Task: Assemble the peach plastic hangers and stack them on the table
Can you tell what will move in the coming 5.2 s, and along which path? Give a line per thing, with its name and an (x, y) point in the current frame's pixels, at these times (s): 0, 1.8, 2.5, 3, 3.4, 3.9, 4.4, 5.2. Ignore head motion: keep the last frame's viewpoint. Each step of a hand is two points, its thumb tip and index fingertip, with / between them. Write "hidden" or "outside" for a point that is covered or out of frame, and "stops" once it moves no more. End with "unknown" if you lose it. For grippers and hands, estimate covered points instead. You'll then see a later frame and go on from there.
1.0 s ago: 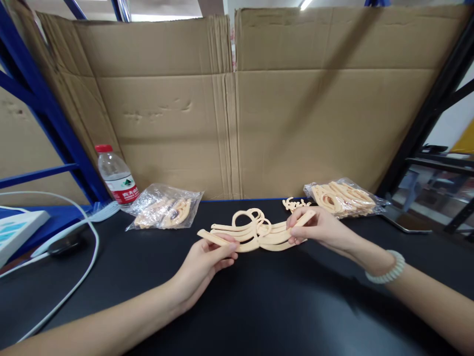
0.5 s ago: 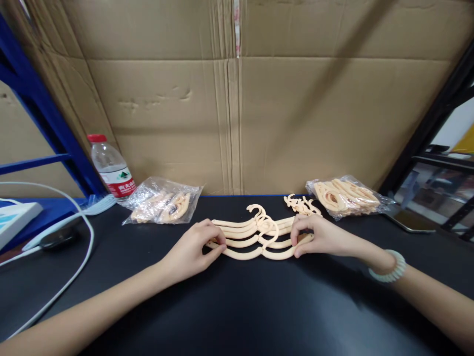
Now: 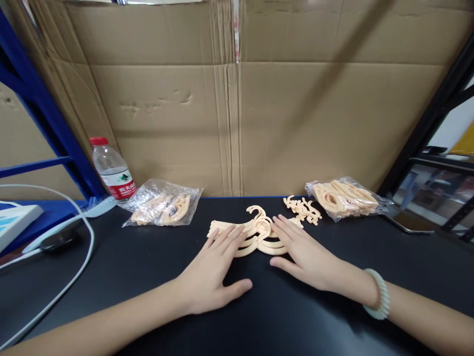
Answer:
peach plastic hanger: (258, 243) (252, 218) stops
peach plastic hanger: (258, 236) (252, 214) stops
peach plastic hanger: (258, 230) (253, 210) stops
peach plastic hanger: (258, 225) (254, 207) stops
peach plastic hanger: (259, 221) (255, 203) stops
left hand: (246, 281)/(249, 234) (291, 306)/(267, 316) (294, 281)/(266, 301) (283, 275)/(271, 304) (265, 282)/(252, 292) (243, 263)/(251, 276) (232, 241)/(241, 233) (231, 232)/(239, 228)
right hand: (271, 258)/(267, 227) (228, 338)/(207, 286) (224, 341)/(207, 306) (225, 342)/(209, 302) (226, 344)/(212, 310) (234, 338)/(212, 306) (306, 205)/(299, 204) (307, 200)/(297, 199)

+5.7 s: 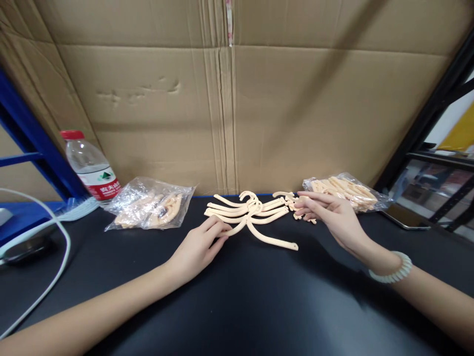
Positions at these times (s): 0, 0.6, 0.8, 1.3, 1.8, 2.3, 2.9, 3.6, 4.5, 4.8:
peach plastic hanger: (247, 219) (243, 215) (241, 215) (241, 214) (240, 216) (242, 215) (230, 205) (244, 247) (240, 251) (240, 252)
peach hanger end piece: (290, 198) (313, 204) (306, 199) (306, 207) (299, 215) (299, 218) (301, 207) (315, 249) stops
left hand: (225, 235)/(232, 235) (223, 230)/(232, 223) (223, 229)/(229, 224) (222, 230)/(228, 225) (221, 230)/(229, 225) (222, 231)/(231, 226) (216, 227)/(223, 220) (224, 263)/(222, 268) (227, 256)/(215, 263) (209, 217)/(210, 222)
right hand: (305, 199)/(298, 194) (297, 210)/(298, 209) (295, 212)/(295, 215) (294, 218)/(297, 217) (290, 222)/(297, 227) (287, 227)/(294, 225) (307, 199)/(302, 200) (321, 247)/(321, 249) (310, 244)/(322, 245) (309, 215)/(311, 220)

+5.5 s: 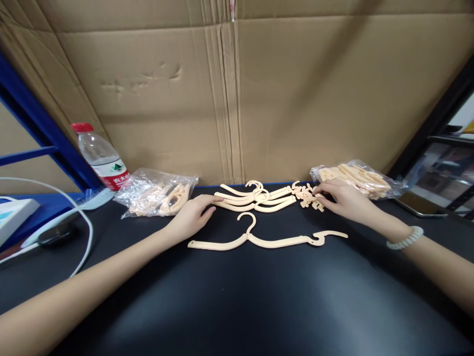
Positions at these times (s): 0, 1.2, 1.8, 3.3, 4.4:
peach plastic hanger: (254, 206) (249, 200) (245, 183) (252, 202) (254, 193)
left hand: (216, 207)/(223, 201) (218, 207)/(222, 209) (216, 202)/(219, 201) (219, 217)/(229, 216) (219, 217)/(231, 212)
right hand: (318, 197)/(314, 197) (322, 182)/(317, 179) (328, 178)/(320, 180) (306, 201)/(308, 205) (305, 198)/(312, 200)

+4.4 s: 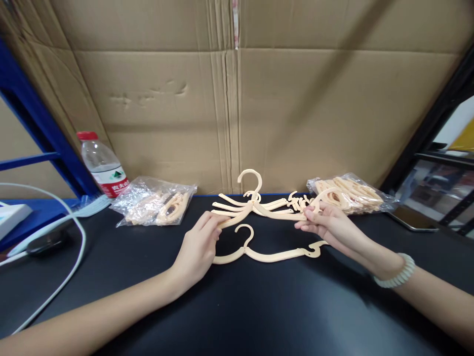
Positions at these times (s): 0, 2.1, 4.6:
peach plastic hanger: (253, 204) (245, 249) (245, 239)
peach hanger end piece: (317, 203) (311, 245) (308, 231)
left hand: (218, 228)/(230, 223) (209, 265)/(217, 261) unknown
right hand: (302, 211)/(309, 213) (310, 270)/(297, 247) unknown

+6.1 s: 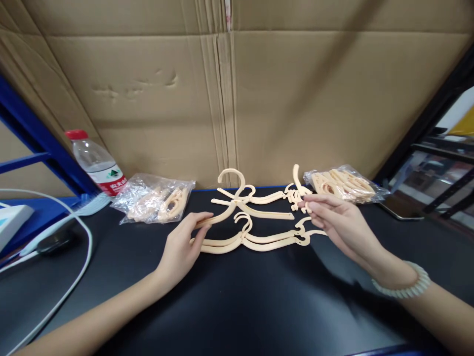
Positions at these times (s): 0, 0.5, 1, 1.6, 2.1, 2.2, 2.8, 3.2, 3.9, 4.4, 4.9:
peach plastic hanger: (236, 202) (236, 217) (242, 226) (241, 211) (238, 207) (243, 218) (244, 231) (244, 225) stops
peach hanger end piece: (308, 236) (308, 236) (308, 236) (308, 236) (308, 236) (308, 236) (314, 245) (312, 240) (313, 236) (313, 236) (310, 233)
peach hanger end piece: (299, 186) (310, 208) (304, 214) (312, 211) (312, 214) (317, 222) (298, 216) stops
left hand: (209, 227)/(211, 219) (210, 229)/(216, 223) (209, 231)/(216, 226) (211, 232)/(219, 225) (206, 230)/(210, 227) (206, 236)/(212, 234) (210, 250)/(213, 254) (212, 242)/(217, 242) (206, 235)/(212, 233) (212, 244)/(217, 227) (213, 244)/(219, 229)
right hand: (310, 204)/(307, 199) (301, 217)/(303, 217) (297, 224)/(297, 224) (296, 219)/(299, 220) (318, 207)/(316, 207) (320, 217)/(320, 217) (319, 239)/(319, 242) (316, 236)/(318, 239) (318, 203)/(319, 204) (320, 237)/(319, 226) (313, 225)/(320, 229)

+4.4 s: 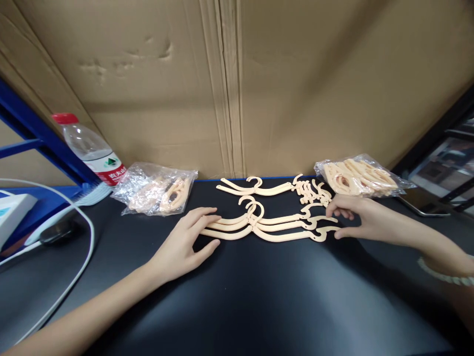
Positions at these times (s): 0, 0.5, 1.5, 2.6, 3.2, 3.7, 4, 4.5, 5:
peach plastic hanger: (255, 191) (255, 191) (254, 194) (250, 174) (246, 204) (239, 208) (241, 212) (247, 219) (247, 220)
peach hanger end piece: hidden hidden hidden (311, 191) (323, 199) (322, 196) (321, 201) (314, 205) (319, 206)
left hand: (215, 239)/(221, 221) (216, 238)/(222, 222) (218, 203)/(227, 195) (224, 191)/(224, 189) (220, 232)/(222, 226) (219, 230)/(223, 223) (217, 231)/(222, 225) (218, 233)/(225, 228) (219, 232)/(227, 229)
right hand: (332, 233)/(331, 221) (325, 220)/(332, 224) (306, 199)/(301, 201) (310, 193)/(303, 196) (328, 190)/(318, 190) (313, 214)/(310, 203) (314, 214)/(313, 217) (307, 220)/(308, 224) (307, 221)/(310, 222)

